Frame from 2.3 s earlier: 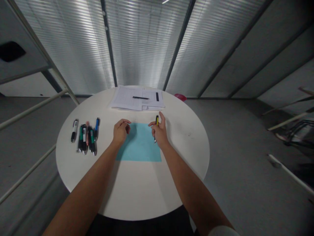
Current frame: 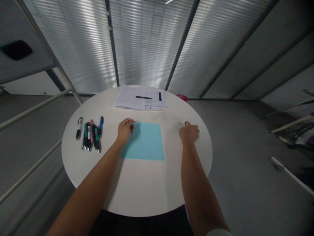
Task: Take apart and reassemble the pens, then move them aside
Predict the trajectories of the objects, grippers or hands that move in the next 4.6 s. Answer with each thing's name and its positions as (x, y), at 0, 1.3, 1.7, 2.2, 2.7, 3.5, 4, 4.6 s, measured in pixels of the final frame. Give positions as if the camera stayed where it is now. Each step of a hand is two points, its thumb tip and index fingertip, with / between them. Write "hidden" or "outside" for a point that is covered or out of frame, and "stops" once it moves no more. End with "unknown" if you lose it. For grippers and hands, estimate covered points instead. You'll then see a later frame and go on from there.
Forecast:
blue and black pen: (101, 126) (101, 126) (101, 126) (101, 126) (103, 120) (107, 121) (110, 121) (131, 119)
left hand: (132, 122)/(135, 123) (132, 122)/(135, 123) (127, 120)/(130, 120) (117, 123)/(109, 118) (118, 124)/(112, 121) (108, 124)/(107, 120) (109, 123)/(109, 122) (129, 118)/(130, 117)
right hand: (187, 128)/(188, 123) (168, 123)/(167, 118) (157, 127)/(154, 127) (157, 127)/(153, 127) (157, 127)/(153, 127) (157, 127)/(153, 127) (158, 127)/(153, 126) (158, 126)/(154, 123)

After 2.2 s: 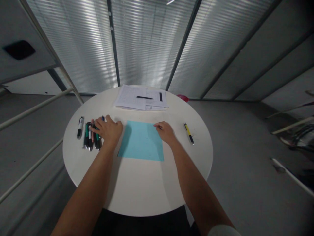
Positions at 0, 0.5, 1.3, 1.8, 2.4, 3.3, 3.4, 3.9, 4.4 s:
blue and black pen: (103, 119) (104, 120) (109, 121) (112, 121) (134, 119) (151, 124) (150, 122) stops
left hand: (118, 123)/(110, 117) (118, 124)/(113, 121) (109, 123)/(108, 120) (110, 123)/(110, 121) (130, 118)/(131, 117) (145, 127)/(146, 124) (142, 125)/(143, 122) (140, 123)/(139, 123) (140, 124)/(139, 122)
right hand: (158, 127)/(154, 127) (158, 127)/(154, 127) (158, 127)/(154, 127) (158, 127)/(154, 126) (158, 127)/(154, 124) (158, 120)/(157, 124) (161, 118)/(160, 122) (162, 120)/(161, 119) (162, 120)/(160, 119)

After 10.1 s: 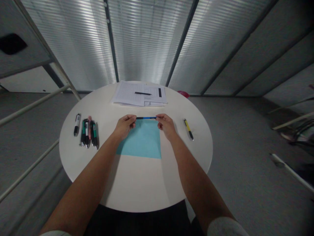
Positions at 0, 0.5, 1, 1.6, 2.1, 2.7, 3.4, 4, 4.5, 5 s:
left hand: (137, 118)/(136, 118) (137, 118)/(137, 117) (136, 116)/(132, 121) (134, 113)/(130, 120) (135, 116)/(133, 118) stops

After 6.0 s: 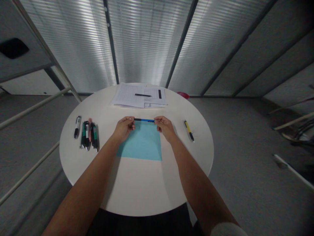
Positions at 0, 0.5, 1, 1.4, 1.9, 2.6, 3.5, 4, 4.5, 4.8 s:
left hand: (134, 120)/(134, 118) (135, 119)/(134, 119) (134, 119)/(134, 118) (134, 118)/(134, 119) (134, 118)/(133, 118) (131, 117)/(132, 117) (129, 125)/(130, 123) (130, 122)/(132, 117) (136, 118)/(135, 120) (136, 118)/(135, 119)

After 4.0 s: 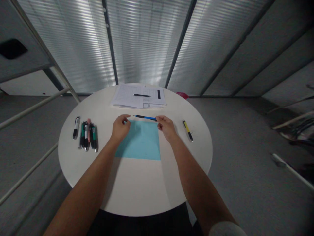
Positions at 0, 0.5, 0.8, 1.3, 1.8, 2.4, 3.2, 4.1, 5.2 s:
blue and black pen: (147, 117) (147, 118) (146, 119) (147, 118) (151, 118) (152, 122) (156, 119) (157, 120) (161, 119)
thin pen ink refill: hidden hidden hidden (133, 117) (127, 113) (130, 116) stops
left hand: (129, 122)/(131, 117) (135, 118)/(135, 120) (135, 118)/(134, 120) (130, 116)/(129, 116) (119, 113)/(118, 116) (123, 113)/(122, 117) stops
right hand: (157, 118)/(157, 119) (156, 118)/(156, 119) (156, 119)/(155, 120) (157, 118)/(157, 118) (162, 116)/(160, 117) (160, 115)/(159, 118) (166, 112)/(162, 112) (166, 111)/(164, 116) (165, 112)/(163, 117)

